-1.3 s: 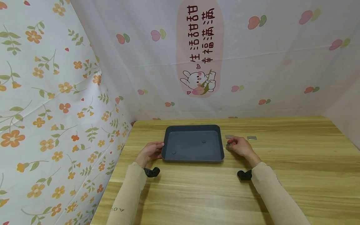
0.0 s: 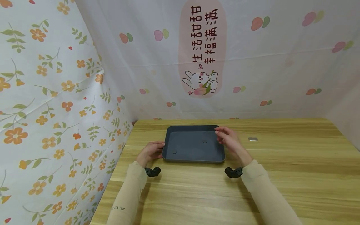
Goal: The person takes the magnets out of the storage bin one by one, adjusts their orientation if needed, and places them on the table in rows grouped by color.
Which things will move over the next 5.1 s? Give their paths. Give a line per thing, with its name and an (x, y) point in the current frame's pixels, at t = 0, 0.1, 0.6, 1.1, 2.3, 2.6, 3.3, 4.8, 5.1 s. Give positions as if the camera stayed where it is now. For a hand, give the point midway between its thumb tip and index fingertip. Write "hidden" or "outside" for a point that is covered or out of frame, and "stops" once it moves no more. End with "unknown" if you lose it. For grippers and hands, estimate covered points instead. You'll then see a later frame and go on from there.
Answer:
right hand: (218, 131) (215, 131) (207, 140) (207, 141) (207, 142) (206, 142) stops

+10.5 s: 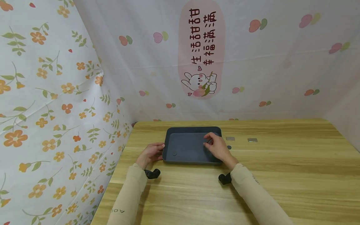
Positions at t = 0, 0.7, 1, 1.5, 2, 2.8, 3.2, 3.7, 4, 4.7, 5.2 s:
round dark gray magnet: (206, 141) (210, 139) (213, 138) (219, 139) (227, 139) (234, 140) (235, 142) (236, 144) stops
right hand: (206, 141) (210, 140) (213, 139) (219, 140) (227, 139) (235, 141) (237, 143) (238, 145) (238, 146) stops

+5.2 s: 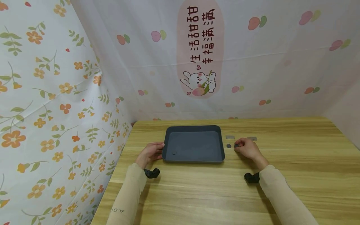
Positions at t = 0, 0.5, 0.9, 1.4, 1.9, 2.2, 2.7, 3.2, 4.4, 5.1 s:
right hand: (237, 147) (237, 147) (237, 147) (237, 147) (237, 146) (237, 143) (227, 137) (214, 139) (182, 150) (175, 153)

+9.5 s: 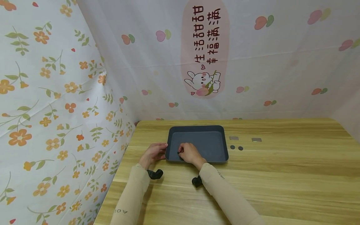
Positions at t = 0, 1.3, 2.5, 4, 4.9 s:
round dark gray magnet: (179, 152) (182, 145) (189, 142) (213, 134) (233, 133)
right hand: (181, 154) (182, 146) (189, 143) (213, 135) (233, 134)

